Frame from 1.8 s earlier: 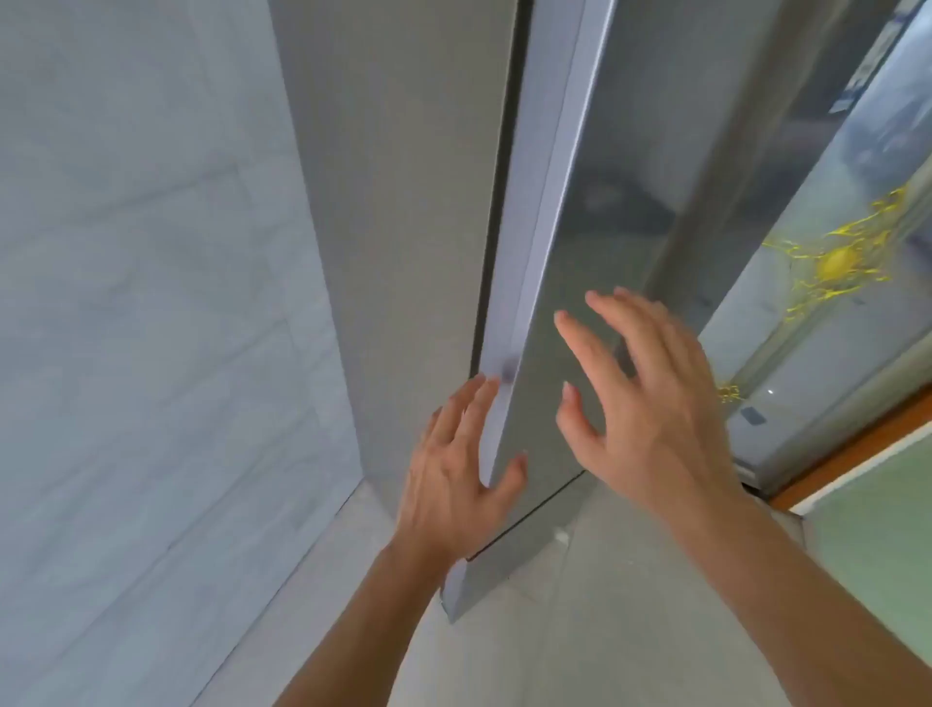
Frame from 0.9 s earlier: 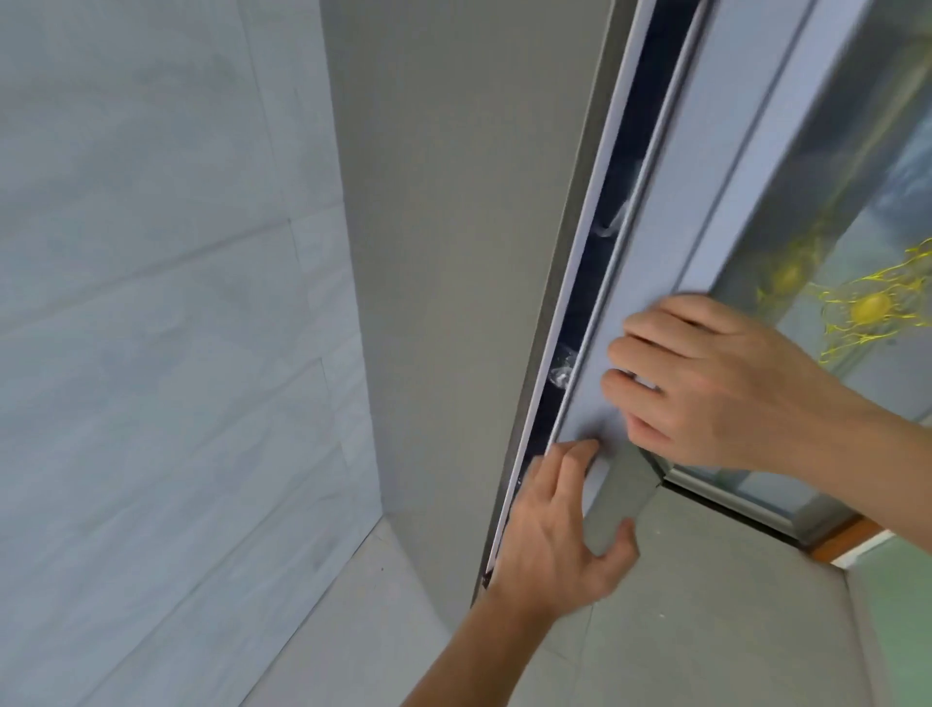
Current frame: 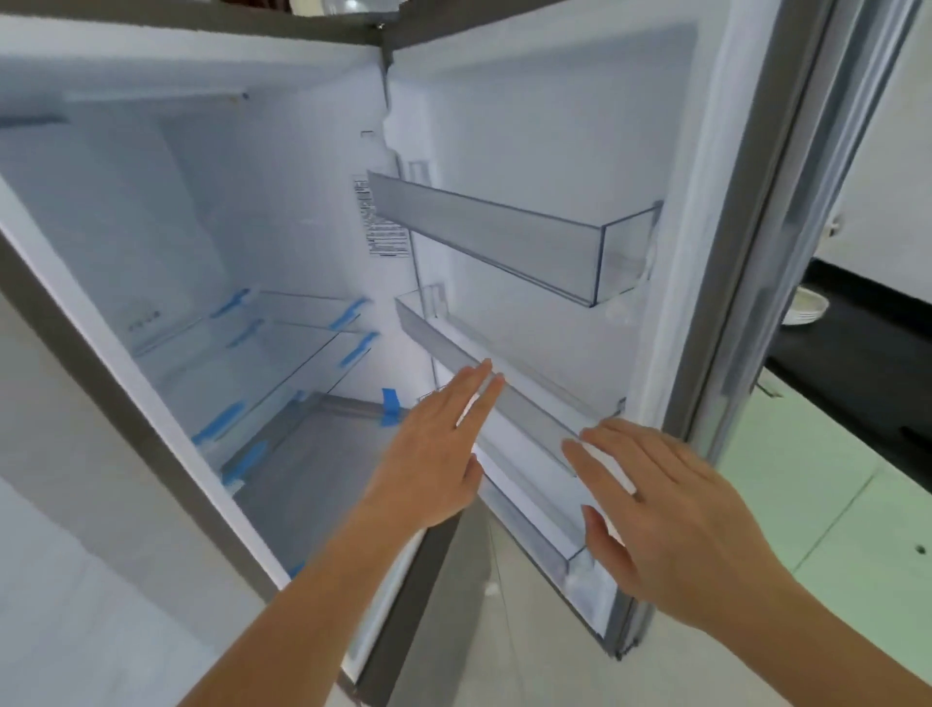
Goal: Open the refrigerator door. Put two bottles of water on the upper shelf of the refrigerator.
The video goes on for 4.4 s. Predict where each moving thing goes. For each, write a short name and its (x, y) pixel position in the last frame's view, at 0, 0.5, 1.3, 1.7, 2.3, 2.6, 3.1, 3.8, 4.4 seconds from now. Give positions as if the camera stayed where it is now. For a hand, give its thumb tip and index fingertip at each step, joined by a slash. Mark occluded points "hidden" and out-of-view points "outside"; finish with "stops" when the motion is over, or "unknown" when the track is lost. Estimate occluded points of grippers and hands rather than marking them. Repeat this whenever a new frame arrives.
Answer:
gray upper refrigerator door: (561, 306) (589, 265) (571, 236) (564, 232) (564, 232) (564, 232) (564, 232) hidden hidden
left hand: (472, 457)/(497, 378) (568, 392)/(609, 328) (592, 321)/(602, 266) (607, 322)/(608, 267) (715, 416)/(725, 376) (788, 470)/(815, 427) outside unknown
right hand: (597, 497)/(582, 444) (673, 403)/(671, 346) (671, 327)/(664, 278) (667, 313)/(661, 268) (751, 432)/(768, 389) (822, 501)/(869, 461) outside unknown

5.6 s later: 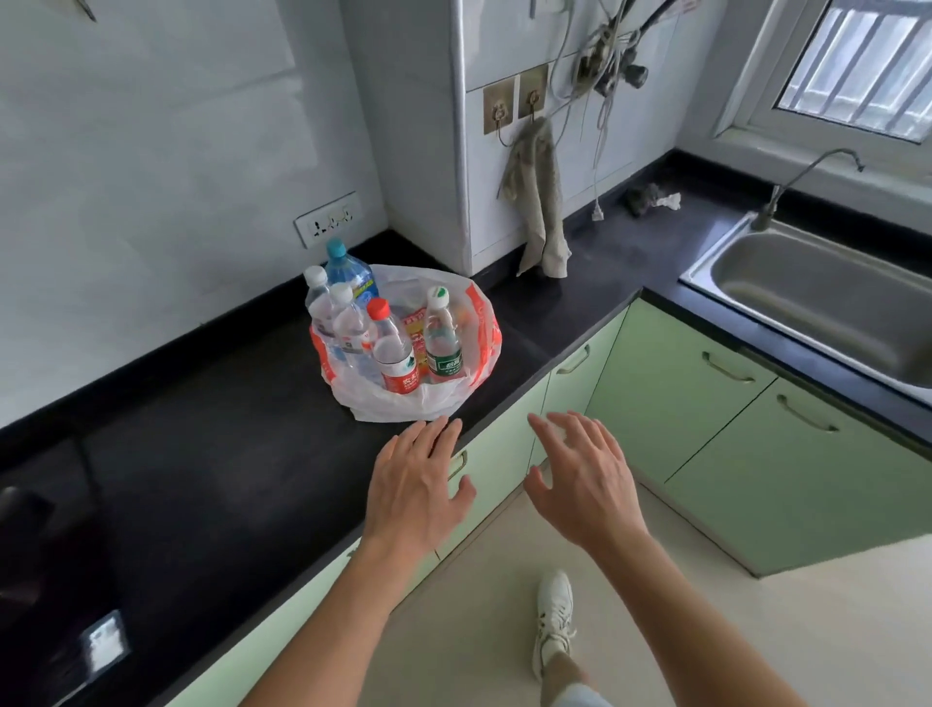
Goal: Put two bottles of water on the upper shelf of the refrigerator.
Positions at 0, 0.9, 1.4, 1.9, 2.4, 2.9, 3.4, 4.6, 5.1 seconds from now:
red-capped water bottle with red label: (395, 356) (395, 356) (396, 351) (399, 341) (380, 251) (340, 269) (260, 347) outside hidden
white-capped water bottle with green label: (443, 341) (443, 341) (443, 343) (450, 314) (460, 228) (411, 231) (322, 272) outside hidden
left hand: (465, 476)/(451, 422) (413, 366)/(375, 348) (424, 346)/(377, 339) (428, 332)/(385, 327) (409, 241)/(364, 231) (371, 261)/(333, 250) (294, 323)/(244, 329) outside unknown
right hand: (529, 472)/(536, 420) (457, 356)/(461, 318) (425, 365)/(439, 334) (424, 336)/(442, 301) (434, 257)/(450, 227) (384, 255)/(399, 228) (310, 309)/(311, 279) outside unknown

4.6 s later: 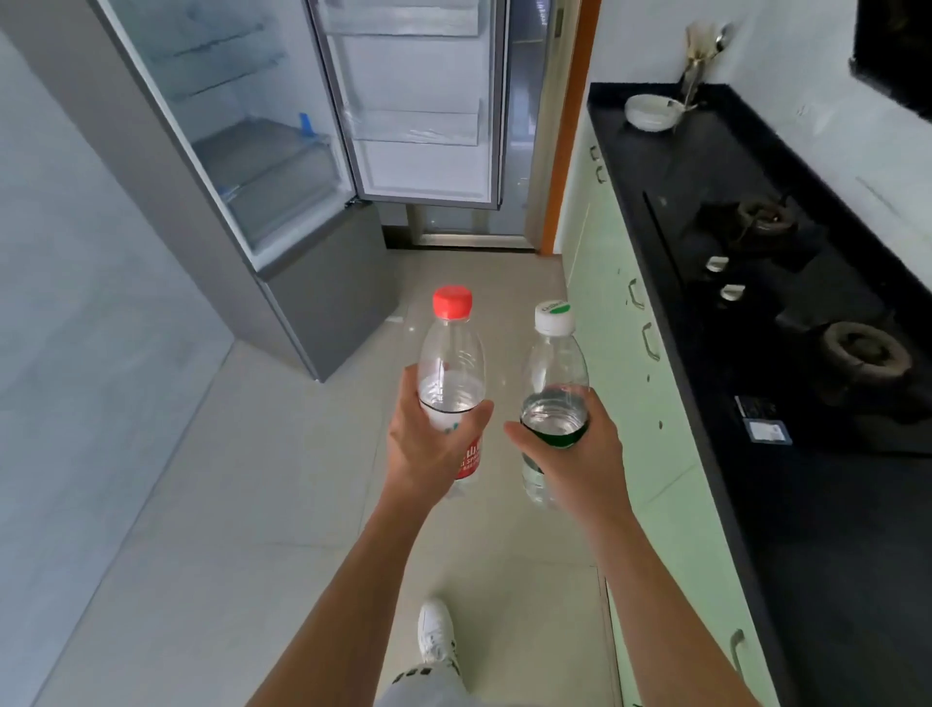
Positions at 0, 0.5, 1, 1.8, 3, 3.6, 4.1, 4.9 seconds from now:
red-capped water bottle with red label: (453, 394) (351, 290) (337, 223) (343, 151) (255, 79) outside outside outside
white-capped water bottle with green label: (553, 408) (424, 287) (399, 219) (393, 135) (293, 74) outside outside outside
left hand: (489, 407)/(449, 375) (379, 295)/(351, 281) (361, 222)/(336, 216) (365, 150)/(337, 146) (270, 77)/(250, 76) outside outside (191, 10)/outside
right hand: (506, 430)/(542, 399) (395, 312)/(422, 291) (379, 244)/(397, 224) (379, 159)/(389, 143) (287, 96)/(293, 85) (237, 8)/outside outside (193, 5)/outside

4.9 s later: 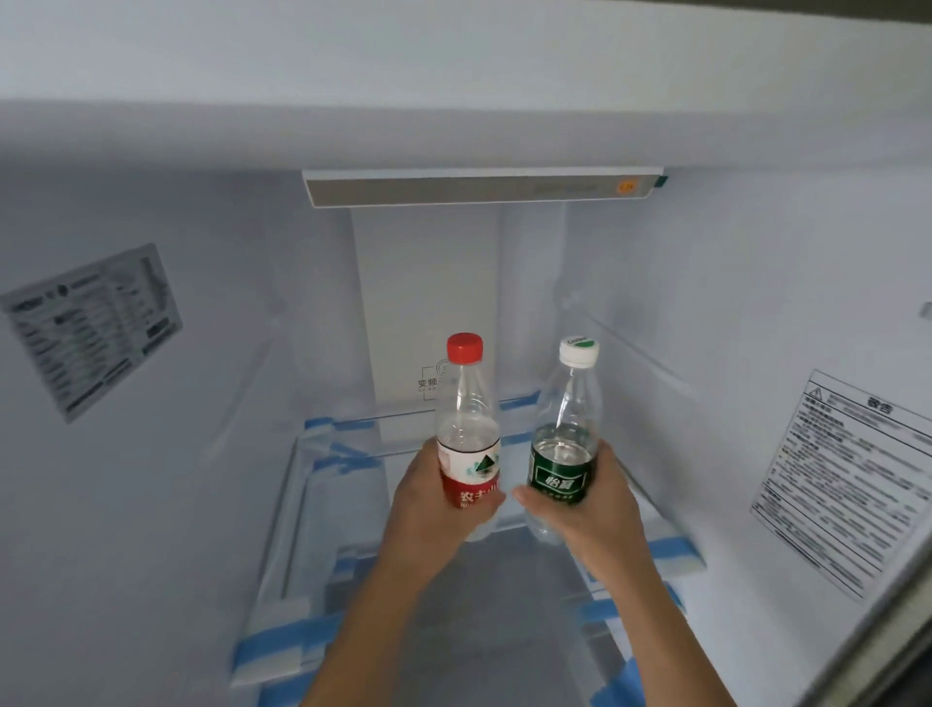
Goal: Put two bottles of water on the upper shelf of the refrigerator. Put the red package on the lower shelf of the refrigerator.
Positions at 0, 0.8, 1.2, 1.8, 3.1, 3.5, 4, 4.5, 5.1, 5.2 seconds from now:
red-capped water bottle with red label: (467, 442) (476, 385) (477, 388) (477, 388) (477, 388) hidden hidden hidden hidden hidden
white-capped water bottle with green label: (564, 445) (541, 380) (539, 381) (539, 381) (539, 381) hidden hidden hidden hidden hidden
left hand: (505, 501)/(465, 446) (496, 447)/(464, 414) (493, 460)/(447, 416) (517, 692)/(490, 607) outside unknown
right hand: (514, 500)/(554, 451) (509, 440)/(541, 437) (531, 464)/(556, 432) (573, 652)/(590, 587) outside unknown

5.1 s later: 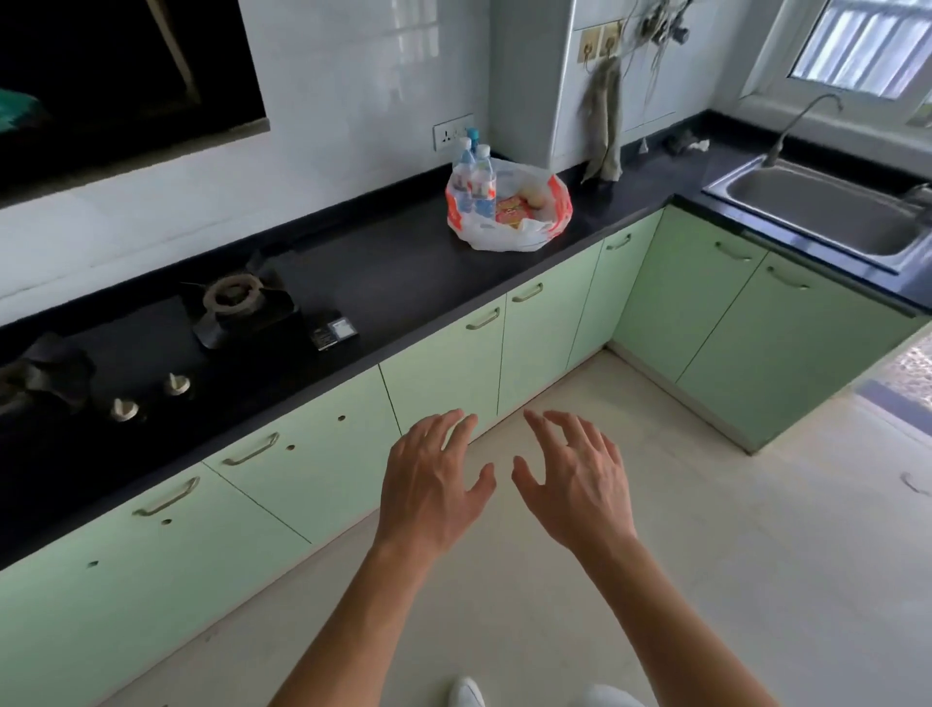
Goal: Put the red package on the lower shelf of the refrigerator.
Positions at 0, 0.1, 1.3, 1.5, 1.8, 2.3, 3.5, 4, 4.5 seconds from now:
red food packet: (511, 211) (511, 211) (511, 211) (511, 211) (511, 211) (511, 211) (515, 206) (520, 205) (533, 161)
left hand: (489, 461)/(469, 423) (494, 443)/(476, 410) (609, 251)/(587, 242) (593, 245)/(575, 230) (567, 214)/(551, 202) (540, 198)/(525, 183) (519, 207)/(489, 205) (513, 201)/(503, 207) (529, 156)/(520, 158)
right hand: (516, 460)/(533, 415) (521, 447)/(539, 404) (620, 255)/(626, 236) (606, 242)/(611, 225) (585, 206)/(589, 191) (558, 191)/(562, 179) (533, 214)/(533, 217) (534, 207)/(535, 214) (545, 167)/(545, 173)

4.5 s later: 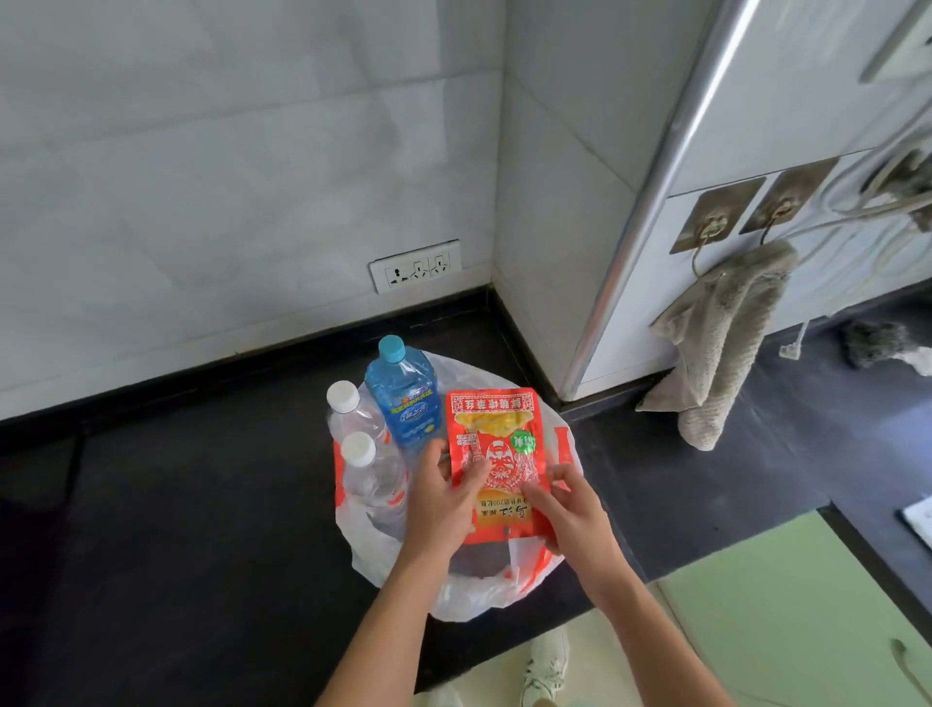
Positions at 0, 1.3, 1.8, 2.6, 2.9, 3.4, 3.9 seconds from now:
red food packet: (498, 465) outside outside hidden hidden hidden hidden
left hand: (490, 453)/(471, 443) outside outside unknown
right hand: (526, 479)/(529, 475) (276, 702)/(276, 703) outside unknown

